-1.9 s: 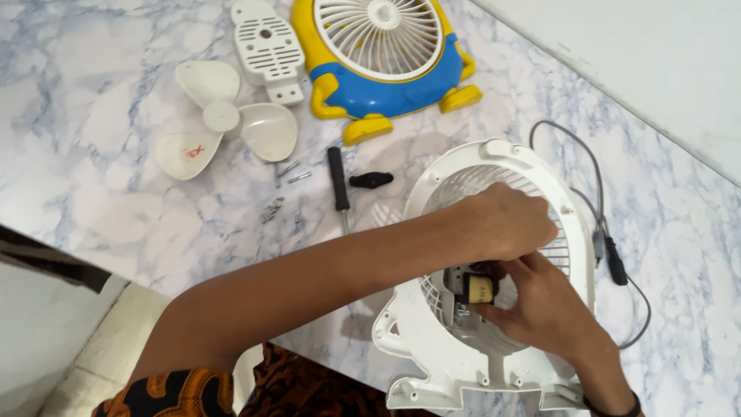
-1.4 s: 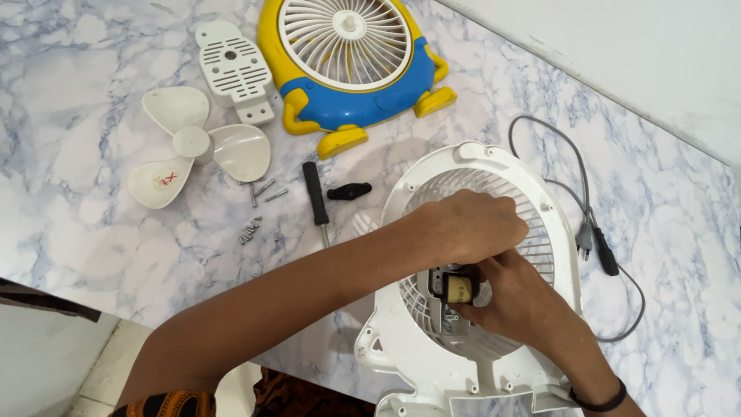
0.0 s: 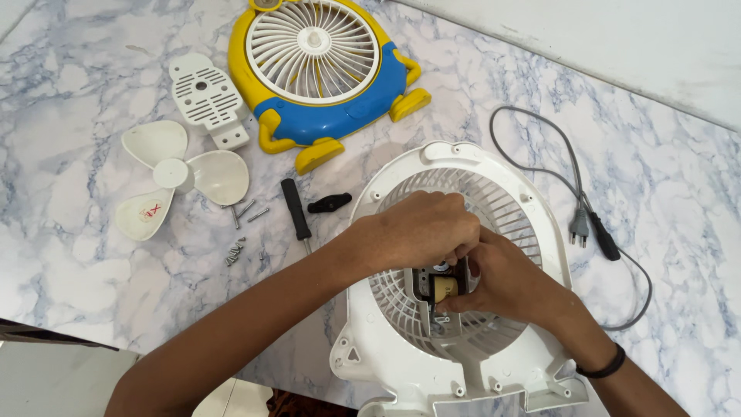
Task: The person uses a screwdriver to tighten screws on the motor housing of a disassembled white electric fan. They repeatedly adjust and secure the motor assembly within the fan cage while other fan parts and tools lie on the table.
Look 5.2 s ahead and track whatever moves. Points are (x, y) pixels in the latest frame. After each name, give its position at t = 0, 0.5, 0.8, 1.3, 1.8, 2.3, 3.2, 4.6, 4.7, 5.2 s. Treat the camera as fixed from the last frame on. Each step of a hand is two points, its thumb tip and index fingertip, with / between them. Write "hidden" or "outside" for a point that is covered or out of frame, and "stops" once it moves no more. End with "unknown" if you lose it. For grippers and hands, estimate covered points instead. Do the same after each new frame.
black plastic motor bracket: (330, 203) (330, 203) (330, 203) (330, 203) (330, 203) (330, 203) (330, 203) (330, 203) (330, 203) (317, 160)
left hand: (445, 251)/(445, 252) (447, 256)/(451, 248) (447, 249)/(446, 242) (423, 224)/(438, 197) (416, 267)/(443, 216) (405, 267)/(434, 224) (401, 235)/(410, 197) (271, 228)/(258, 219) (285, 205)/(279, 198) (323, 169)/(319, 145)
right hand: (445, 313)/(445, 257) (458, 275)/(459, 253) (452, 266)/(443, 253) (455, 265)/(457, 261) (450, 262)/(454, 260) (464, 265)/(465, 267) (453, 261)/(451, 253) (511, 288)/(512, 270) (516, 290)/(514, 272) (531, 285)/(529, 268)

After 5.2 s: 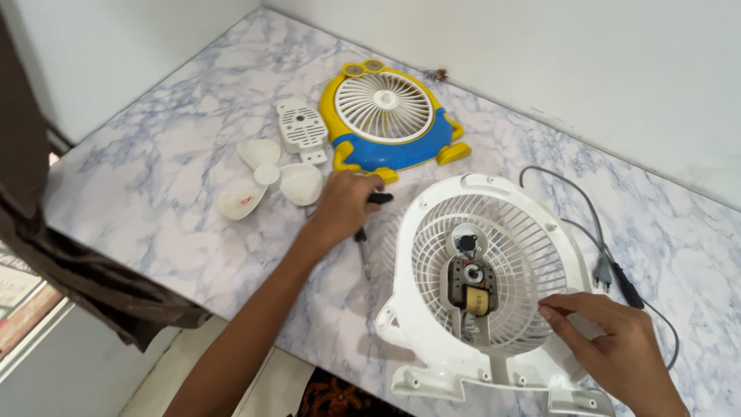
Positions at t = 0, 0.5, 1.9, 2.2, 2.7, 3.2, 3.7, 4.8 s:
black plastic motor bracket: (379, 198) (472, 260) (496, 266) (492, 275) (484, 279) (481, 278) (482, 282) (474, 280)
left hand: (380, 208)/(380, 189) (459, 272)/(465, 255) (486, 278)/(496, 262) (477, 285)/(487, 273) (468, 286)/(489, 280) (465, 288)/(485, 279) (464, 287)/(481, 279) (447, 280)/(464, 276)
right hand: (549, 312)/(547, 299) (537, 295)/(530, 279) (510, 304)/(504, 272) (508, 301)/(504, 278) (498, 307)/(494, 279) (497, 306)/(495, 279) (500, 305)/(500, 281) (496, 309)/(492, 286)

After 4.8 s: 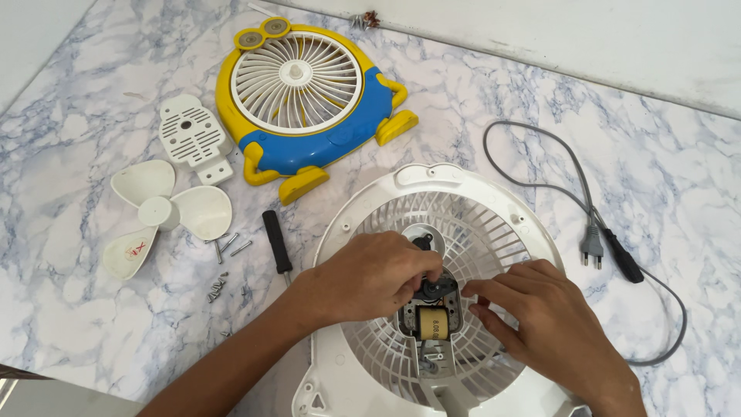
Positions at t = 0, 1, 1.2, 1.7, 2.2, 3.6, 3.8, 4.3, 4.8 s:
left hand: (406, 288)/(426, 280) (407, 299)/(418, 285) (405, 296)/(418, 284) (398, 282)/(417, 282) (402, 288)/(411, 282) (406, 297)/(412, 282) (405, 300)/(409, 283) (405, 294)/(405, 277) (400, 286)/(409, 271)
right hand: (469, 315)/(463, 285) (476, 322)/(455, 285) (474, 319)/(456, 284) (477, 320)/(454, 281) (476, 319)/(453, 279) (478, 311)/(466, 270) (477, 315)/(460, 269) (446, 301)/(431, 271) (451, 307)/(427, 270)

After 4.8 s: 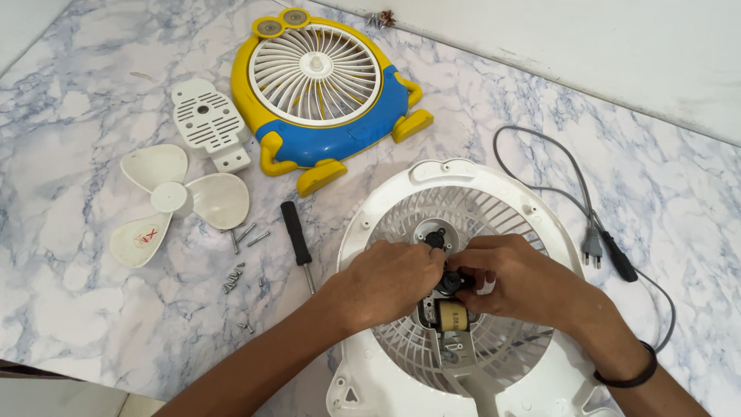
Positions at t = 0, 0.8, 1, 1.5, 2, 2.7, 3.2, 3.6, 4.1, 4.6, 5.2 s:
left hand: (415, 281)/(423, 267) (412, 283)/(431, 262) (415, 276)/(429, 261) (418, 298)/(439, 282) (419, 296)/(432, 283) (427, 284)/(432, 267) (430, 288)/(434, 266) (427, 289)/(434, 264) (449, 280)/(446, 257) (314, 221)/(294, 196) (237, 244)/(240, 227)
right hand: (465, 301)/(442, 266) (464, 292)/(447, 270) (464, 295)/(447, 273) (469, 296)/(445, 277) (465, 292)/(448, 278) (460, 294)/(447, 278) (448, 291)/(457, 281) (458, 294)/(451, 282) (460, 291)/(450, 271) (462, 281)/(464, 261) (321, 218)/(318, 207)

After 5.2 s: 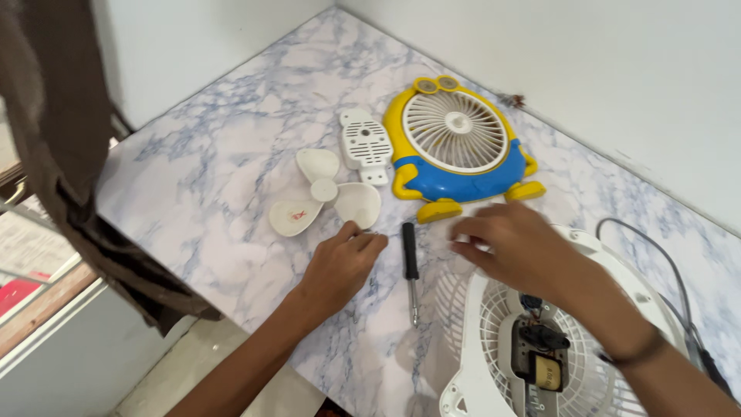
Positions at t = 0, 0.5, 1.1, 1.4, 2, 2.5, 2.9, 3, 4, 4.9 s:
black-handled screwdriver: (411, 271) (412, 275) (428, 243) (519, 255) (627, 335) (619, 329) (630, 335) (632, 331) (665, 323) (661, 340)
long silver screw: (383, 255) (383, 255) (385, 254) (388, 257) (396, 261) (510, 302) (519, 308) (523, 310) (544, 326) hidden
left hand: (372, 254)/(381, 242) (373, 250)/(377, 240) (368, 266)/(384, 250) (370, 269)/(399, 254) (393, 268)/(403, 256) (504, 307)/(516, 298) (535, 327)/(533, 325) (531, 329)/(530, 327) (521, 329)/(516, 330) (521, 334)/(540, 316)
right hand: (459, 251)/(458, 242) (403, 257)/(401, 250) (419, 217)/(418, 207) (529, 221)/(530, 206) (636, 323)/(654, 309) (633, 315)/(644, 304) (642, 317)/(657, 307) (642, 314)/(659, 307) (659, 323)/(691, 286) (674, 341)/(705, 303)

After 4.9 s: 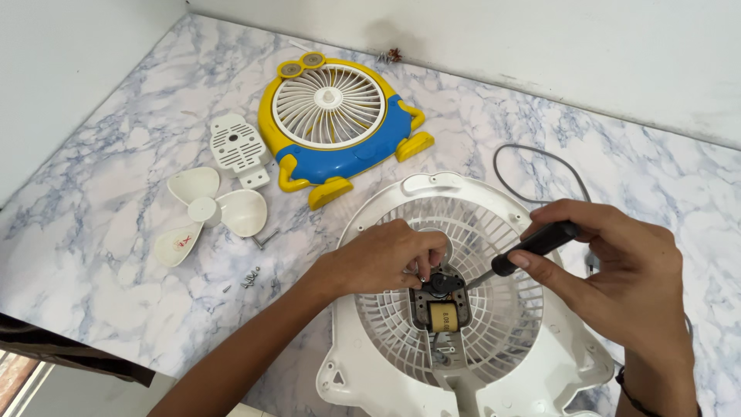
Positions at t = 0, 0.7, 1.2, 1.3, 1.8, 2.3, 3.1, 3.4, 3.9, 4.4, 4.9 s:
white fan housing with motor: (454, 303) (453, 310) (452, 302) (451, 302) (450, 298) (449, 298) (453, 292) (463, 279) (464, 278) (458, 324) (481, 359)
black-handled screwdriver: (513, 258) (457, 247) (456, 242) (454, 244) (452, 244) (453, 246) (453, 232) (447, 220) (454, 218) (452, 265) (497, 299)
left hand: (416, 286)/(427, 264) (416, 205)/(425, 182) (423, 211)/(438, 207) (423, 210)/(438, 207) (421, 210)/(436, 207) (421, 210)/(434, 207) (413, 199)/(433, 174) (430, 176)/(442, 152) (405, 210)/(402, 142) (388, 244)/(412, 189) (429, 272)/(441, 207)
right hand: (524, 256)/(540, 211) (460, 236)/(467, 189) (457, 226)/(470, 188) (453, 227)/(467, 192) (449, 234)/(463, 203) (452, 236)/(466, 205) (437, 233)/(444, 207) (461, 214)/(451, 164) (469, 203)/(457, 162) (470, 249)/(461, 209) (498, 292)/(499, 243)

